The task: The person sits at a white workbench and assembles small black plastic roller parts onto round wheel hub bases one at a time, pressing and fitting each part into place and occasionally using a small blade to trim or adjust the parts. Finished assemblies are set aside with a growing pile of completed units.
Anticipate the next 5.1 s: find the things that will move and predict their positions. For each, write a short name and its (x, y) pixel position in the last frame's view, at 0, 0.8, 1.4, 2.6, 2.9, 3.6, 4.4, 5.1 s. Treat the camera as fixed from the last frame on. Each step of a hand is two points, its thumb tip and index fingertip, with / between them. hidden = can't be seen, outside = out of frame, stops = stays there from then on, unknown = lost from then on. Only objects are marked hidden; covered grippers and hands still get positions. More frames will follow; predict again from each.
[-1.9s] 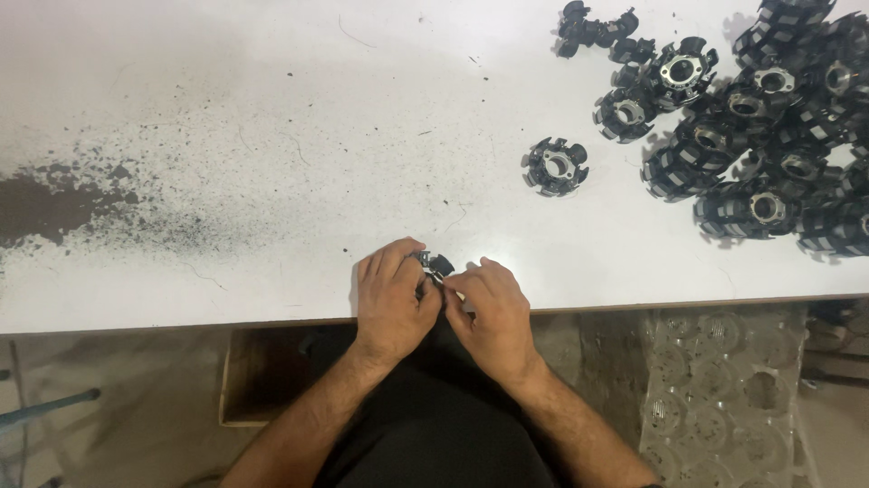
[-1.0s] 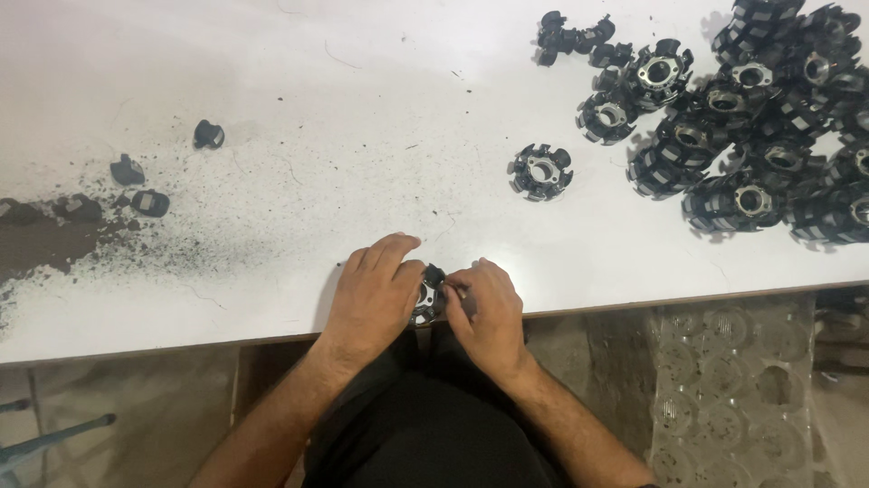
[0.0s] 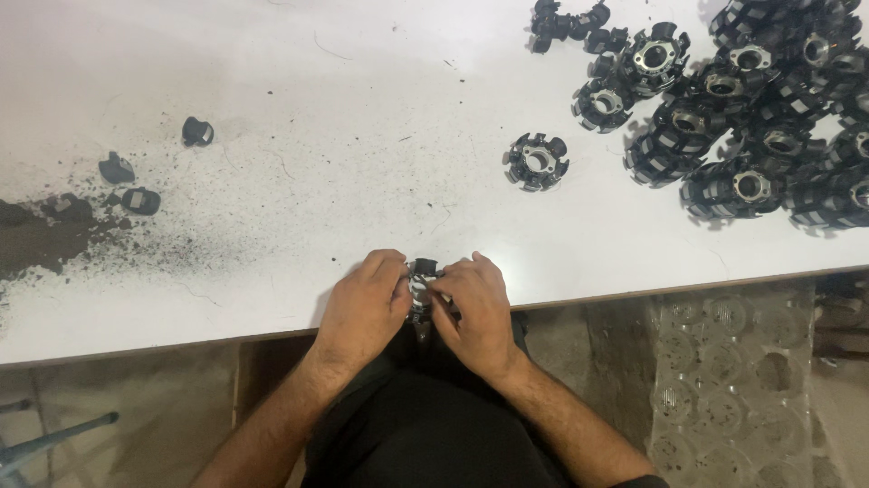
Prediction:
round black hub with metal centre: (417, 290) (418, 290) (425, 302) (424, 306) (528, 197) (645, 79) (625, 86) (625, 86)
round black hub with metal centre: (536, 161) (536, 161) (536, 161) (536, 161) (536, 161) (638, 92) hidden hidden
small blade knife: (437, 289) (439, 287) (515, 238) (503, 243) (565, 248) (609, 235) (401, 276) (467, 261)
left hand: (405, 284)/(402, 269) (406, 286)/(396, 265) (422, 334)/(419, 244) (438, 345)/(429, 248) (546, 232)/(535, 144) (646, 124)/(648, 6) (35, 71)/outside (381, 215)/(388, 172)
right hand: (434, 299)/(435, 284) (440, 293)/(442, 281) (457, 286)/(436, 269) (502, 258)/(501, 227) (566, 256)/(574, 243) (603, 235)/(613, 233) (404, 279)/(404, 272) (468, 272)/(473, 271)

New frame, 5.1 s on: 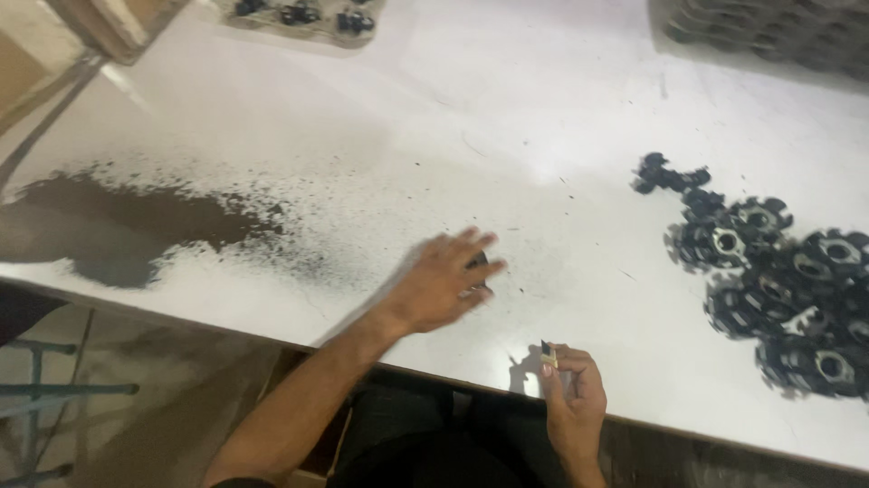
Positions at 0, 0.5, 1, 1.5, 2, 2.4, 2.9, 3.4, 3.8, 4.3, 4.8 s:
small blade knife: (549, 355) (553, 371) (498, 342) (516, 365) (525, 375) (499, 402) (501, 409) (493, 415) (507, 390) (525, 360) (512, 364)
small black plastic roller: hidden (434, 322) (474, 370) (498, 379) stops
left hand: (497, 293)/(509, 260) (445, 332)/(434, 311) (471, 376)/(488, 357) (490, 395)/(510, 387) (477, 384)/(478, 374) (479, 387)/(480, 377) (486, 389)/(487, 383) (473, 386)/(476, 375) (475, 385)/(481, 376) (481, 377)/(483, 358) (482, 382)/(484, 374)
right hand: (547, 365)/(551, 366) (554, 383)/(556, 373) (481, 385)/(489, 347) (496, 399)/(512, 375) (504, 398)/(515, 386) (492, 405)/(500, 394) (490, 405)/(498, 398) (485, 412)/(494, 411) (487, 404)/(491, 398) (494, 397)/(512, 371) (486, 393)/(504, 375)

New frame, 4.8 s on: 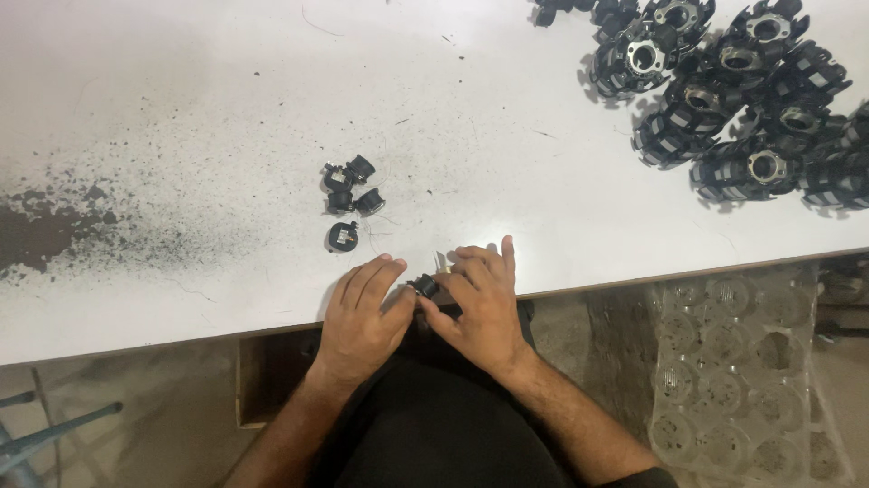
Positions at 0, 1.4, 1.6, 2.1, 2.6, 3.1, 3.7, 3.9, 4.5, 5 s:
small blade knife: (443, 266) (437, 317) (437, 318) (471, 275) (441, 265) (430, 267) (429, 316) (430, 316) (430, 318) (427, 326)
small black plastic roller: (425, 286) (423, 293) (424, 293) (465, 251) (466, 236) stops
small black plastic roller: (342, 237) (342, 237) (342, 237) (344, 235) (411, 288) stops
left hand: (413, 296)/(411, 289) (408, 306)/(404, 310) (408, 308)/(405, 312) (327, 263)/(338, 215) (424, 307)/(408, 273) (404, 303)/(394, 296) (400, 313)/(398, 299) stops
right hand: (425, 304)/(436, 280) (434, 323)/(433, 311) (436, 324)/(431, 313) (477, 289)/(470, 283) (430, 317)/(430, 275) (413, 308)/(421, 278) (423, 317)/(425, 308) (423, 318)/(425, 308) (423, 317)/(426, 310) (420, 318)/(418, 315)

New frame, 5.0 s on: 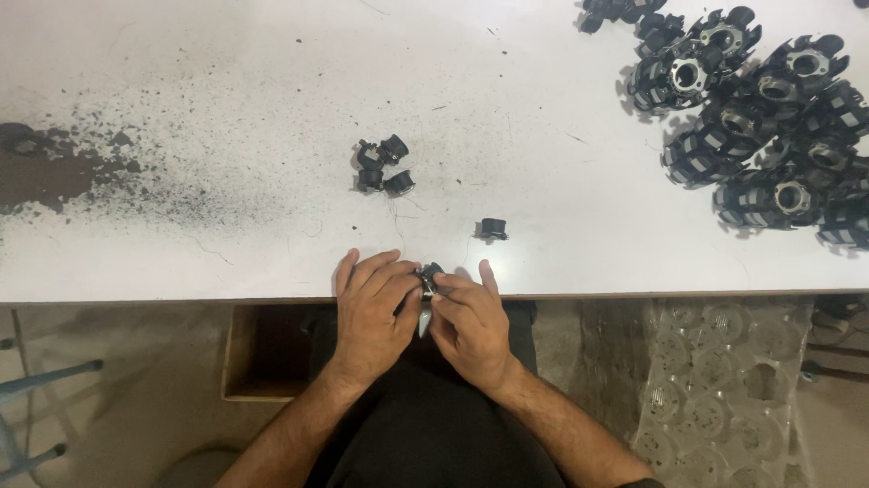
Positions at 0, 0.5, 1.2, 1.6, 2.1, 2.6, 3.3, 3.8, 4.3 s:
small blade knife: (443, 314) (469, 276) (453, 256) (455, 257) (446, 311) (448, 311) (461, 276) (453, 252) (453, 255)
small black plastic roller: (430, 278) (433, 274) (433, 278) (432, 279) (438, 279) (434, 279) (476, 226) stops
small black plastic roller: (369, 179) (369, 179) (369, 179) (369, 179) (369, 179) (369, 179) (407, 235) (432, 273) (431, 272)
left hand: (417, 294)/(419, 283) (412, 291)/(405, 262) (414, 292)/(414, 282) (411, 281)/(410, 272) (420, 291)/(412, 288) (420, 292)/(413, 291) (422, 218)/(416, 196) (423, 307)/(420, 287) (423, 286)/(423, 272)
right hand: (435, 306)/(436, 302) (457, 300)/(455, 283) (430, 296)/(445, 272) (437, 298)/(446, 272) (442, 314)/(446, 301) (439, 311)/(440, 302) (467, 298)/(452, 284) (444, 299)/(444, 262) (432, 292)/(447, 265)

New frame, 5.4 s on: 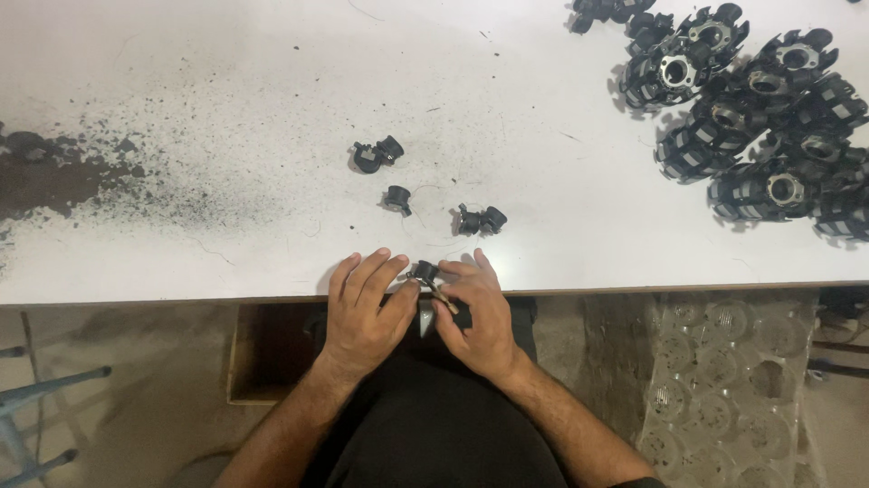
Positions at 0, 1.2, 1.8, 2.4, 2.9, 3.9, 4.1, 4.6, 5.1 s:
small blade knife: (443, 298) (442, 307) (445, 282) (449, 257) (447, 267) (449, 261) (446, 262) (454, 304) (450, 310)
left hand: (415, 291)/(414, 285) (409, 292)/(407, 284) (408, 296)/(409, 287) (415, 265)/(417, 269) (414, 275)/(412, 277) (414, 291)/(412, 285) (414, 283)/(410, 273) (418, 292)/(410, 291) (421, 291)/(413, 292)
right hand: (437, 303)/(446, 288) (433, 306)/(437, 302) (431, 303)/(429, 301) (429, 294)/(440, 269) (428, 306)/(437, 278) (429, 300)/(442, 275) (431, 302)/(441, 278) (446, 302)/(451, 291) (441, 308)/(444, 298)

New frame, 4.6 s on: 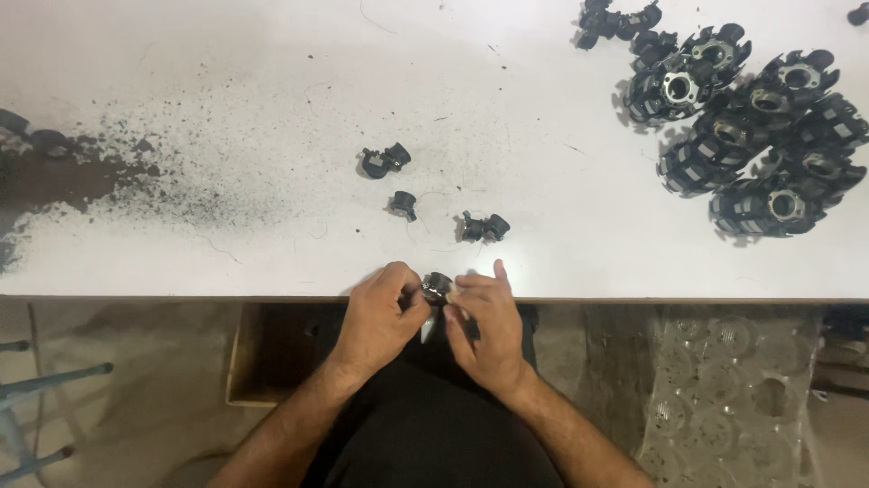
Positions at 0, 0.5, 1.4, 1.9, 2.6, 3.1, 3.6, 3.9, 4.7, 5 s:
small blade knife: (455, 309) (451, 316) (463, 290) (393, 242) (454, 249) (441, 263) (456, 266) (433, 305) stops
small black plastic roller: (436, 287) (429, 286) (500, 244) stops
small black plastic roller: (403, 203) (403, 203) (396, 224) (237, 247) (422, 274) stops
left hand: (420, 296)/(412, 295) (423, 296)/(415, 297) (400, 239)/(397, 209) (257, 253)/(224, 232) (426, 295)/(422, 253) (430, 279)/(428, 273) (405, 310)/(388, 284) (409, 295)/(405, 283) (414, 290)/(411, 285) (406, 293)/(404, 283)
right hand: (447, 308)/(453, 297) (442, 313)/(446, 303) (468, 308)/(456, 298) (387, 242)/(383, 232) (439, 301)/(445, 264) (423, 298)/(438, 278) (441, 295)/(449, 281) (429, 308)/(434, 296) stops

